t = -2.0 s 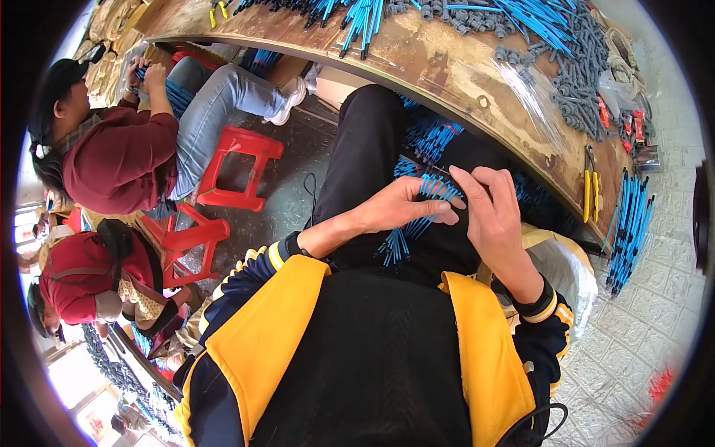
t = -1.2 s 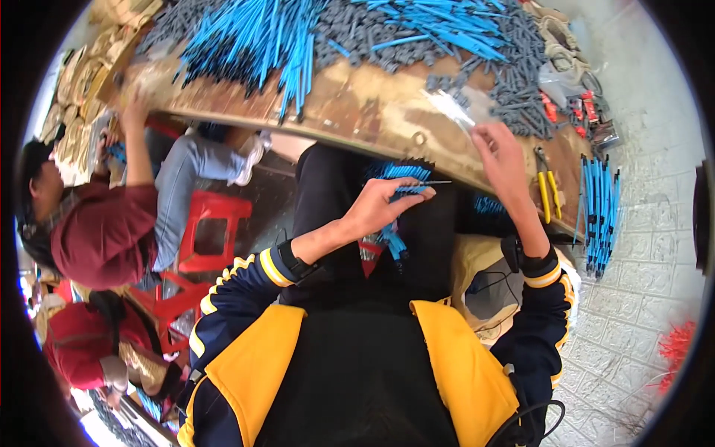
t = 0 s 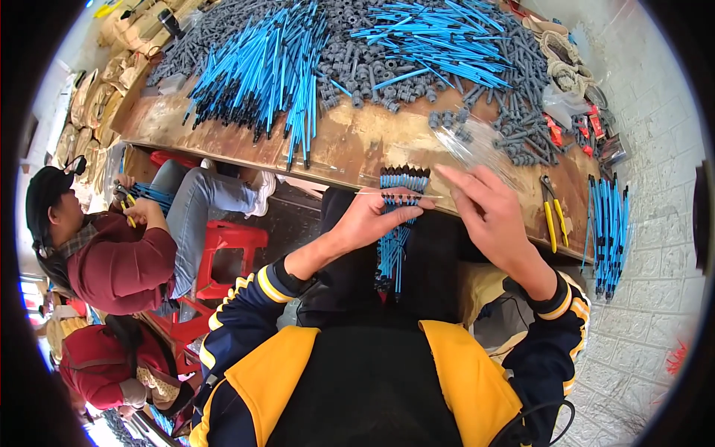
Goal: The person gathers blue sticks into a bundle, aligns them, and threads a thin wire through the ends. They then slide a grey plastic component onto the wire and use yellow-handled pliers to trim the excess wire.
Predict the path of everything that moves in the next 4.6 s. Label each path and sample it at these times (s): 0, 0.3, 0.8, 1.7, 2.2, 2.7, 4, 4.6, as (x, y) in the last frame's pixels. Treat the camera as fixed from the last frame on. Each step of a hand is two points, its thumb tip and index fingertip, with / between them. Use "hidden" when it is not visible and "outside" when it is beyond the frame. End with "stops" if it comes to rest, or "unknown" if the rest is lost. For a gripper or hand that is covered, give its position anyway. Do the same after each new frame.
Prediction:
bundle of blue sticks with black tips: (398, 223) (394, 225) (394, 222) (393, 224) (397, 226) (394, 227) (396, 225) (368, 202)
thin metal wire: (440, 181) (434, 181) (430, 179) (425, 180) (422, 185) (415, 183) hidden hidden
left hand: (417, 211)/(427, 200) (415, 212)/(425, 203) (416, 213)/(427, 205) (419, 213)/(431, 205) (423, 219)/(435, 211) (422, 213)/(434, 203) (423, 215)/(436, 206) (382, 122)/(394, 93)
right hand: (459, 193)/(443, 167) (452, 192)/(436, 167) (464, 183)/(437, 160) (445, 180)/(431, 162) (448, 183)/(432, 166) (479, 185)/(472, 168) (482, 151)/(476, 126) (403, 216)/(344, 235)

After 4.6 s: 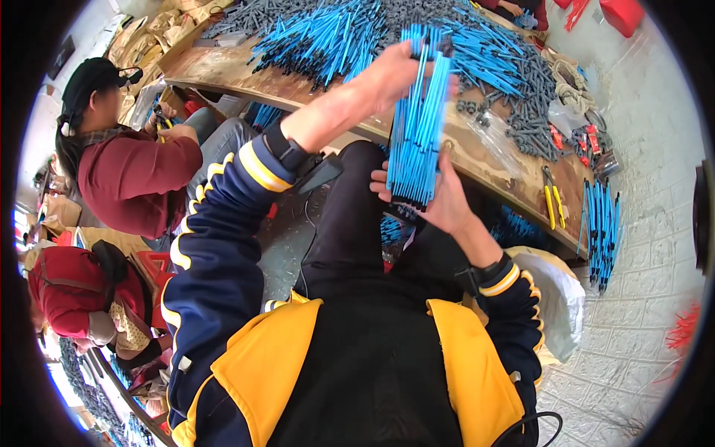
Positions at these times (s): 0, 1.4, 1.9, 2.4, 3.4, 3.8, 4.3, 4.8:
bundle of blue sticks with black tips: (420, 125) (425, 149) (410, 164) (409, 166) (406, 171) stops
thin metal wire: hidden hidden hidden (390, 168) (427, 180) (414, 183) (424, 182) (434, 179)
thin metal wire: hidden hidden hidden (402, 160) (426, 167) (419, 170) (428, 170) (431, 167)
left hand: (446, 64)/(452, 55) (440, 144)/(448, 127) (423, 163)/(437, 140) (408, 167)/(432, 142) (408, 165)/(436, 141) (407, 153)/(435, 144) (406, 163)/(436, 142) (411, 171)/(442, 142)
right hand: (441, 147)/(388, 161) (435, 116)/(429, 110) (420, 140)/(416, 132) (409, 161)/(407, 142) (457, 134)/(450, 125) (453, 146)/(444, 127) (451, 138)/(442, 120) (447, 130)/(434, 116)

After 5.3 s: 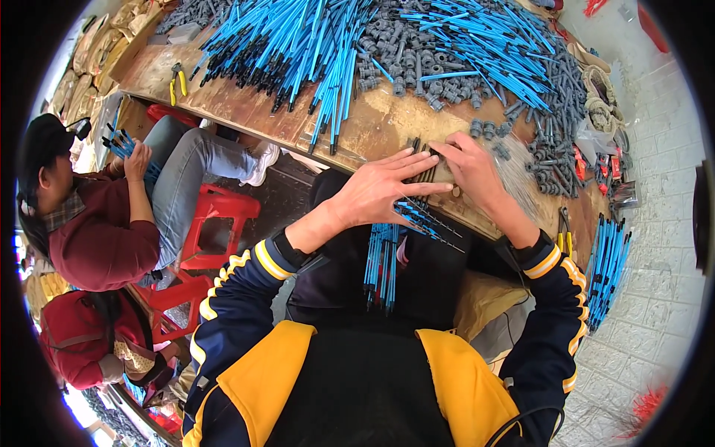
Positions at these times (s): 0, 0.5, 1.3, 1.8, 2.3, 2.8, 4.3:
bundle of blue sticks with black tips: (395, 223) (396, 221) (395, 221) (395, 222) (393, 222) (407, 244) (419, 282)
thin metal wire: (431, 219) (431, 219) (429, 216) (429, 214) (429, 213) hidden (425, 241)
left hand: (404, 208)/(450, 187) (397, 209)/(447, 190) (402, 221)/(448, 188) (404, 221)/(446, 191) (404, 217)/(443, 189) (428, 228)/(446, 191) (493, 145)/(506, 133)
right hand: (450, 156)/(435, 140) (441, 157)/(432, 142) (440, 159)/(431, 139) (443, 160)/(434, 142) (455, 156)/(449, 135) (412, 212)/(419, 175) (408, 274)/(402, 256)

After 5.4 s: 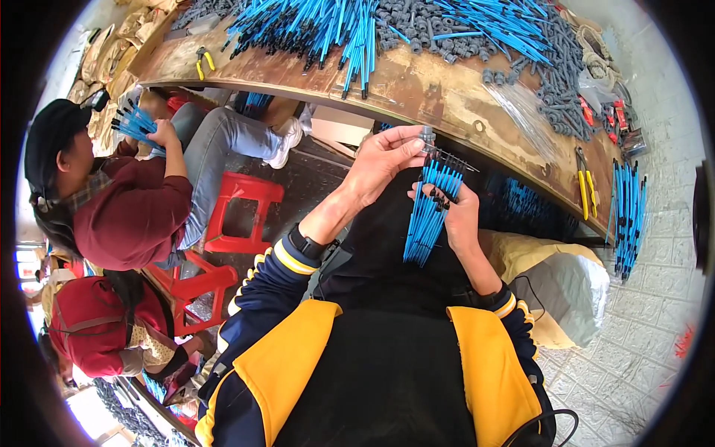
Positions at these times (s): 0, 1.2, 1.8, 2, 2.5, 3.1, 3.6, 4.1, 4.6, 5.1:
thin metal wire: (449, 160) (445, 159) (443, 159) (440, 155) (438, 153) (436, 154) (438, 153) (438, 155) (440, 154) (443, 161)
grey plastic hub: (427, 137) (422, 143) (419, 140) (417, 140) (416, 135) (415, 139) (417, 139) (420, 143) (423, 150) (425, 155)
left hand: (415, 142)/(423, 130) (404, 132)/(418, 129) (421, 153)/(417, 129) (421, 156)/(413, 128) (417, 149)/(411, 125) (416, 153)/(410, 129) (418, 150)/(411, 128) (416, 157)/(416, 134) (414, 155)/(427, 139) (417, 162)/(431, 146)
right hand: (427, 185)/(424, 179) (427, 185)/(422, 180) (424, 183)/(419, 177) (420, 184)/(419, 175) (430, 186)/(426, 182) (425, 188)/(422, 184) (421, 191)/(424, 178) (425, 187)/(423, 187) (433, 191)/(426, 196) (430, 198)/(425, 200)

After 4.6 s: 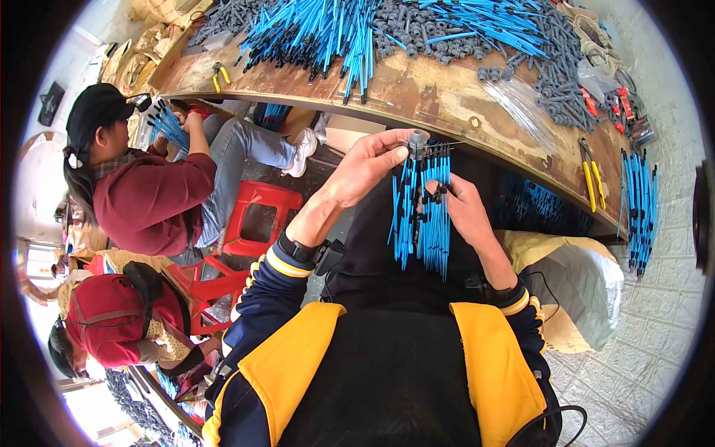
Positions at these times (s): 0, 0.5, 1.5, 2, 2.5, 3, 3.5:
bundle of blue sticks with black tips: (421, 210) (421, 212) (415, 221) (411, 229) (415, 224) (423, 223) (417, 227)
thin metal wire: (436, 150) (437, 156) (434, 169) (427, 179) (435, 182) (441, 176) hidden
thin metal wire: (441, 144) (445, 150) (441, 165) (435, 175) (440, 172) (446, 168) hidden
grey plastic hub: (417, 145) (417, 150) (412, 167) (404, 169) (411, 170) (424, 166) (415, 173)
left hand: (407, 150)/(421, 135) (408, 156)/(425, 142) (397, 166)/(423, 151) (411, 189)/(403, 173) (415, 182)/(407, 168) (426, 178)/(430, 163) (420, 176)/(432, 163)
right hand: (430, 185)/(425, 191) (426, 191)/(423, 194) (418, 205)/(412, 210) (413, 213)/(408, 212) (433, 213)/(429, 209) (427, 210)/(424, 211) (421, 213)/(417, 213)

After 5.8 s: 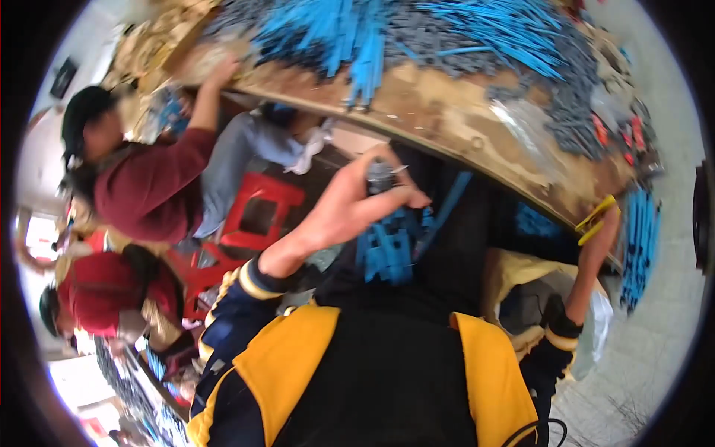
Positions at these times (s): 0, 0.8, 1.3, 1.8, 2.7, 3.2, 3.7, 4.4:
bundle of blue sticks with black tips: (388, 235) (364, 274) (361, 264) (364, 261) (371, 264) (372, 264) (382, 266) (378, 244)
thin metal wire: (397, 170) (382, 235) (378, 227) (379, 223) (392, 225) (397, 231) (396, 218) (395, 201)
grey plastic hub: (380, 177) (366, 236) (362, 228) (363, 223) (379, 226) (386, 226) (396, 240) (382, 200)
yellow-handled pliers: (597, 218) (370, 279) (366, 283) (368, 276) (370, 244) (400, 257) (426, 276) (399, 190)
left hand: (409, 192)/(403, 184) (385, 253)/(381, 239) (383, 244)/(375, 232) (385, 239)/(378, 229) (394, 243)/(381, 227) (403, 256)/(402, 225) (413, 279)/(427, 238) (414, 227)/(408, 184)
right hand: (611, 204)/(601, 198) (435, 242)/(425, 216) (383, 261)/(383, 246) (389, 259)/(385, 243) (457, 220)/(425, 193) (449, 273)/(446, 231) (447, 324)/(443, 288) (459, 216)/(459, 186)

